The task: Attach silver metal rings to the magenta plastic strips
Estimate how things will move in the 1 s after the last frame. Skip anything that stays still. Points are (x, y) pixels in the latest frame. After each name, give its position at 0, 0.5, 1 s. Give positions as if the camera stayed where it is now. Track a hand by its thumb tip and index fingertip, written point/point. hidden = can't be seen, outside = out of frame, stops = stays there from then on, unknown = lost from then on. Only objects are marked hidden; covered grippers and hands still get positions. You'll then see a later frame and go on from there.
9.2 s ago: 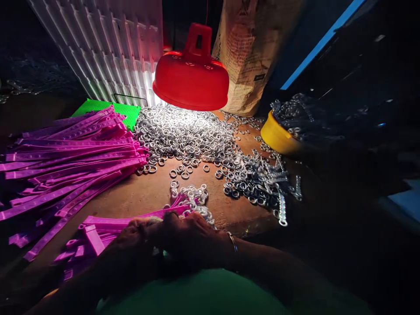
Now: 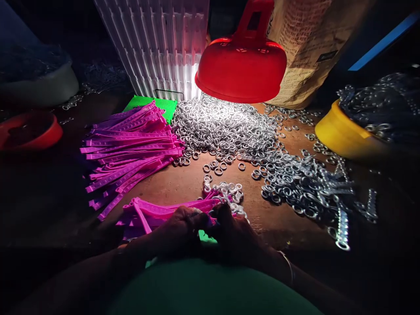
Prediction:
magenta plastic strip: (205, 213) (200, 215) (206, 222)
left hand: (212, 215)/(202, 234) (207, 218)/(189, 232) (210, 225)/(205, 245)

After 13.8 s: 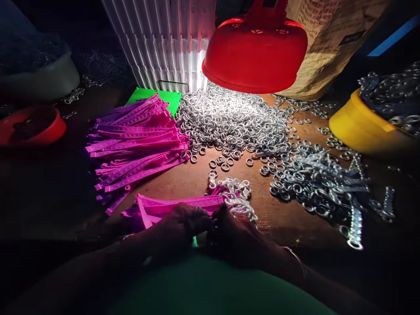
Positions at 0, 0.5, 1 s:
magenta plastic strip: (209, 213) (208, 217) (206, 230)

